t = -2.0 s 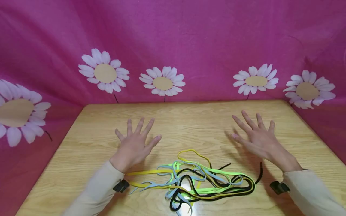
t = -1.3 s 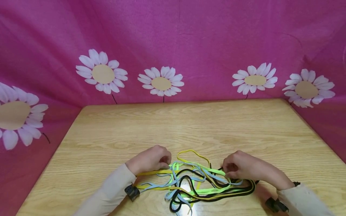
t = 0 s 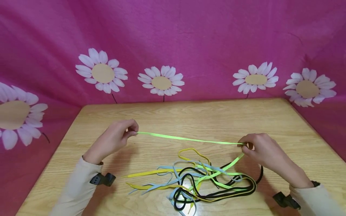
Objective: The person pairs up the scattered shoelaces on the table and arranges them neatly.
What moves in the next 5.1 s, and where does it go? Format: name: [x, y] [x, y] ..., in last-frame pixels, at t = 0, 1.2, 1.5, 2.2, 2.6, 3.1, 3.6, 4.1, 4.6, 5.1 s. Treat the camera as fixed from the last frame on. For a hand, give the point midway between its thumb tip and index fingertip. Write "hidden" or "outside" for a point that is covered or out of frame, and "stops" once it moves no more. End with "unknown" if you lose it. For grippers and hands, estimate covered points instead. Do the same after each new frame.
neon green shoelace: [212, 142] [188, 124] [189, 127] [188, 119] [189, 117] [187, 121] stops
left hand: [141, 133] [110, 122] [110, 122] [118, 120] [119, 119] [119, 119] [120, 122] [121, 121] [157, 138] [187, 172]
right hand: [239, 145] [271, 127] [272, 125] [262, 118] [260, 115] [256, 119] [255, 119] [258, 119] [253, 134] [235, 161]

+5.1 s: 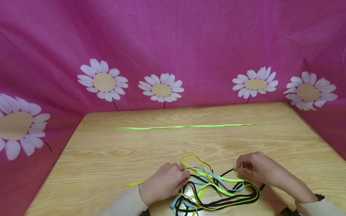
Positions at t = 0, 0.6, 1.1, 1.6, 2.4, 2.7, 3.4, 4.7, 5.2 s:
neon green shoelace: [223, 192] [220, 189] [218, 188] [216, 183] [210, 159] [207, 152] [198, 149] [195, 148] [193, 138]
left hand: [188, 178] [202, 182] [200, 183] [197, 181] [171, 156] [157, 149] [129, 149] [112, 147] [115, 134]
right hand: [237, 167] [226, 189] [225, 190] [229, 181] [251, 160] [257, 155] [266, 152] [279, 144] [272, 133]

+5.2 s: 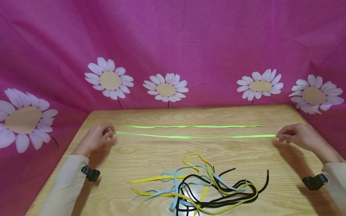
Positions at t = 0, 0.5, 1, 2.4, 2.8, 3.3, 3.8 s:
neon green shoelace: [196, 138] [193, 130] stops
left hand: [119, 131] [121, 125] [124, 126] stops
right hand: [276, 135] [266, 130] [262, 129] [259, 126] [262, 128] stops

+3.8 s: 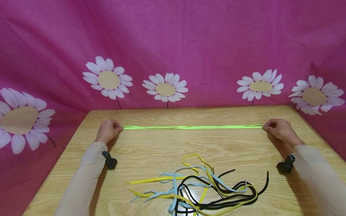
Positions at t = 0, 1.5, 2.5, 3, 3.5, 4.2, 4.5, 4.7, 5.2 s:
yellow shoelace: [194, 155] [194, 155] [194, 151] [196, 138] [199, 135] [200, 132] [201, 135] stops
left hand: [125, 128] [186, 160] [168, 156] [159, 140] [150, 138] [133, 133] [128, 134] [126, 133] [125, 136]
right hand: [262, 127] [214, 165] [220, 152] [235, 137] [251, 134] [267, 132] [274, 133] stops

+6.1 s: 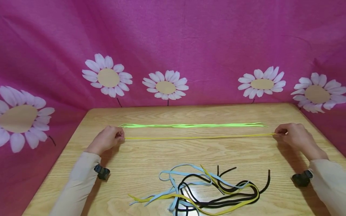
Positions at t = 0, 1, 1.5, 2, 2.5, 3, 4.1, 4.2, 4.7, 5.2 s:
yellow shoelace: [218, 214] [218, 214] [218, 214] [218, 214] [218, 214] [218, 214] [217, 214] [217, 215] [214, 209] [211, 199]
left hand: [128, 137] [129, 137] [129, 138] [129, 137] [128, 137] [127, 138] [188, 198] [188, 198] [184, 195] [179, 190]
right hand: [272, 135] [272, 135] [272, 135] [271, 135] [272, 135] [273, 135] [234, 207] [235, 207] [235, 200] [232, 201]

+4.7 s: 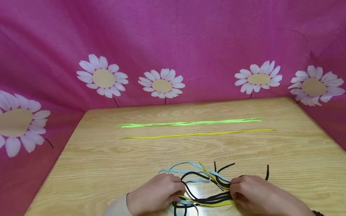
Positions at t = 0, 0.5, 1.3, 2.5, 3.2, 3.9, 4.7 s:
yellow shoelace: [214, 205] [211, 196] [207, 201] [204, 178] [206, 157] [206, 147] [201, 139]
left hand: [183, 193] [177, 188] [172, 182] [159, 167] [143, 155] [124, 145] [115, 140]
right hand: [233, 196] [230, 197] [224, 203] [236, 183] [260, 157] [279, 148] [286, 137]

